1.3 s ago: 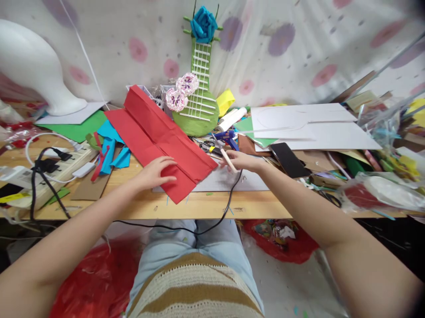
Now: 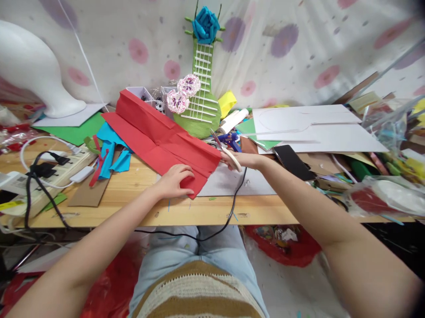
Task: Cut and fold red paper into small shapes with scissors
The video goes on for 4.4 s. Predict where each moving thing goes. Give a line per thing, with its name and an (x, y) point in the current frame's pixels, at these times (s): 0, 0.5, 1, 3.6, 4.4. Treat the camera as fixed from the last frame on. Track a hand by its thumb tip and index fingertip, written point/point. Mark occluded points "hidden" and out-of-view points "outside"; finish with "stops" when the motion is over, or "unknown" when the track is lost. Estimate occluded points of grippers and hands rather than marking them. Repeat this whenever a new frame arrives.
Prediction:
white-handled scissors: (221, 149) (234, 172) (237, 171) (227, 182) (228, 185)
left hand: (193, 191)/(194, 178) (182, 196)/(196, 187) (183, 188)/(195, 182) (191, 192)/(206, 183) (191, 192)/(207, 186)

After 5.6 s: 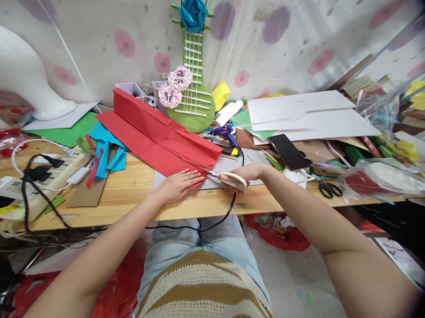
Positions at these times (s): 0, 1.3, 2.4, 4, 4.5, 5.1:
right hand: (223, 188)/(227, 192) (220, 177)/(229, 188) (222, 178)/(231, 191) (219, 170)/(228, 189) (217, 177)/(227, 189) (216, 180)/(228, 190)

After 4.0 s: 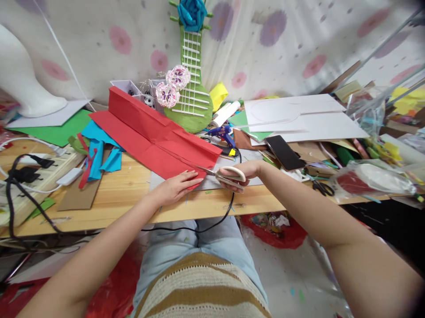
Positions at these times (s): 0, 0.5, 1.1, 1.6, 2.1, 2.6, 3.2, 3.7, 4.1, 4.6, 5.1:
left hand: (190, 188)/(202, 181) (191, 188)/(202, 181) (190, 189)/(202, 182) (191, 189)/(202, 182) (190, 189)/(202, 183) (190, 189)/(202, 182) (184, 175)/(192, 164) (187, 181)/(198, 171) (191, 189)/(204, 180) (192, 191)/(206, 182) (192, 191)/(206, 183)
right hand: (218, 171)/(226, 190) (216, 178)/(225, 190) (215, 181)/(226, 191) (215, 179)/(225, 189) (217, 181)/(227, 187) (218, 182)/(228, 186) (226, 162)/(231, 190) (216, 163)/(223, 192) (210, 165)/(220, 190) (212, 167)/(223, 188) (211, 170)/(222, 186)

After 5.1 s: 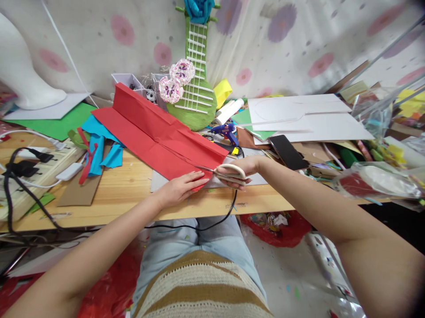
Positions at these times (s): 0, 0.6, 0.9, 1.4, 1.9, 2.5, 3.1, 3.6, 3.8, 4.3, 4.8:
white-handled scissors: (221, 172) (222, 171) (229, 163) (224, 171) (212, 167) (210, 165) (208, 167) stops
left hand: (194, 189)/(208, 181) (193, 186)/(206, 178) (183, 162)/(188, 162) (181, 159)/(182, 159) (188, 185)/(199, 177) (191, 186)/(203, 178) (171, 171)/(176, 160) (173, 174)/(167, 160) unknown
right hand: (214, 168)/(225, 185) (218, 168)/(229, 182) (228, 153)/(230, 178) (222, 157)/(226, 187) (207, 156)/(215, 185) (204, 159)/(217, 185) (202, 159)/(220, 180) (201, 162)/(219, 180) (201, 164)/(217, 180) (201, 169)/(217, 178) (203, 167)/(220, 181)

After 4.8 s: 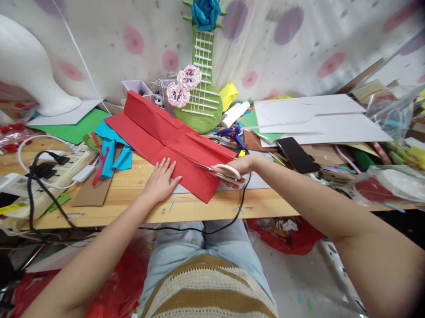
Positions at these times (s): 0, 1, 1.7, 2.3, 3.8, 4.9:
white-handled scissors: (216, 171) (207, 168) (208, 167) (204, 164) (196, 161) (203, 163)
left hand: (180, 177)/(174, 162) (180, 177)/(174, 162) (180, 176)/(175, 162) (180, 177)/(174, 162) (180, 177)/(174, 163) (187, 184)/(179, 169)
right hand: (210, 170)/(227, 184) (202, 178)/(216, 184) (201, 173)/(223, 179) (195, 162)/(217, 176) (189, 168)/(208, 171) (196, 165)/(209, 173)

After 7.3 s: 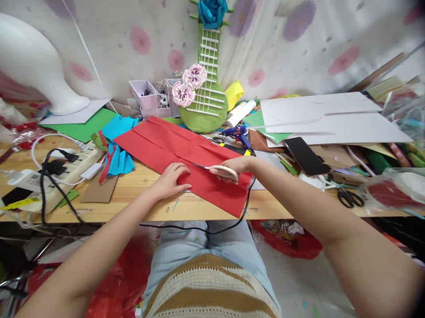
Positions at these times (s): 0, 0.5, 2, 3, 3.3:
white-handled scissors: (215, 170) (209, 167) (207, 167) (204, 163) (208, 166)
right hand: (207, 174)/(221, 181) (209, 181)/(215, 179) (202, 178)/(215, 177) (206, 172)/(212, 174) (211, 176)/(215, 177)

